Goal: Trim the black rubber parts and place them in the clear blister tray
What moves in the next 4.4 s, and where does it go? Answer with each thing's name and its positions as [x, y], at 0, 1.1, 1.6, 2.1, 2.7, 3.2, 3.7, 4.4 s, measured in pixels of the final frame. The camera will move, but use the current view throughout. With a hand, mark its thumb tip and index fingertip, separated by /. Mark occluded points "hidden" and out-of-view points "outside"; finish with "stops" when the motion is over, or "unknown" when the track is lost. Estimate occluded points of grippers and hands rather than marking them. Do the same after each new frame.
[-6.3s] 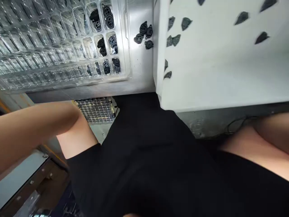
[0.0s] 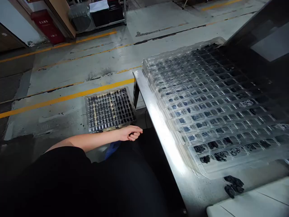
left hand: [142, 130]/[139, 131] [118, 86]/[119, 88] [103, 64]/[105, 64] unknown

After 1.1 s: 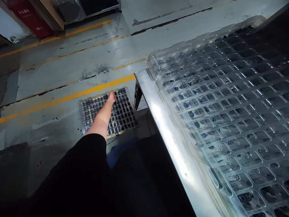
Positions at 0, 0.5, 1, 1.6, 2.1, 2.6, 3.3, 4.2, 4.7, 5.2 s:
left hand: [115, 87]/[116, 90] [93, 63]/[96, 63] unknown

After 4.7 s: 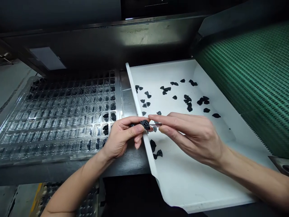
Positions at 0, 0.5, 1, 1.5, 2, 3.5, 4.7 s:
utility knife: [163, 125] [164, 128] [163, 128] [162, 129] [162, 129] [163, 127] [161, 140]
black rubber part: [145, 125] [145, 124] [144, 126] [145, 126] [145, 127] [145, 127] [91, 88]
left hand: [147, 125]/[148, 119] [146, 126]/[148, 120] [146, 126]/[148, 121] [146, 126]/[148, 123] [145, 126]/[149, 123] [146, 127]/[149, 124] [92, 89]/[94, 85]
right hand: [161, 125]/[150, 116] [159, 128]/[151, 116] [159, 128]/[151, 117] [160, 128]/[151, 118] [159, 129]/[151, 119] [161, 127]/[151, 119] [156, 138]/[148, 131]

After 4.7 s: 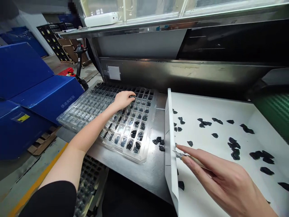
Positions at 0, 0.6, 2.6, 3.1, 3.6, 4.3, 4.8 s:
utility knife: [192, 161] [196, 162] hidden hidden [221, 155] [216, 155] [211, 156]
black rubber part: hidden hidden [197, 154] [194, 153] [191, 153] [183, 139] [183, 140]
left hand: [134, 98]/[136, 96] [140, 97]/[143, 92] [194, 163]/[209, 153] [202, 179]/[201, 149] [200, 168]/[204, 157] [187, 141]/[186, 137] [189, 142]/[182, 137]
right hand: [188, 157]/[179, 148] [194, 162]/[180, 146] unknown

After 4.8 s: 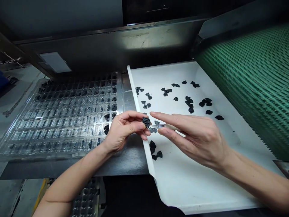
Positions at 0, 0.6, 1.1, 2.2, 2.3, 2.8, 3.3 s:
utility knife: [171, 127] [164, 128] [163, 127] [169, 127] [168, 126] [167, 132] [170, 139]
black rubber part: [146, 122] [147, 125] [147, 124] [147, 127] [146, 126] [96, 86] [85, 83]
left hand: [150, 123]/[146, 118] [149, 126]/[145, 121] [148, 126]/[145, 121] [149, 127]/[146, 121] [149, 128]/[147, 121] [101, 88]/[102, 84] [90, 82]/[92, 80]
right hand: [158, 127]/[152, 113] [159, 127]/[151, 117] [159, 127]/[151, 117] [161, 128]/[154, 116] [162, 127]/[154, 114] [158, 132]/[151, 119] [159, 137]/[152, 125]

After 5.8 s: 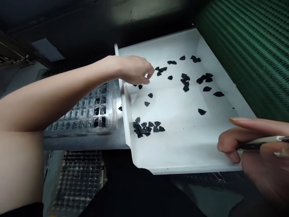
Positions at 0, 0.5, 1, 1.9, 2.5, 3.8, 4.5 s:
utility knife: hidden hidden [275, 138] [287, 140] outside [287, 138] [285, 139]
bunch of black rubber parts: [146, 128] [146, 128] [146, 128] [146, 128] [146, 128] [145, 135] [141, 143]
left hand: [148, 86]/[148, 82] [130, 69]/[135, 65] [149, 81]/[151, 82] [147, 73]/[151, 69] [181, 117]/[188, 117] [149, 141]/[151, 139] [149, 141]/[140, 140]

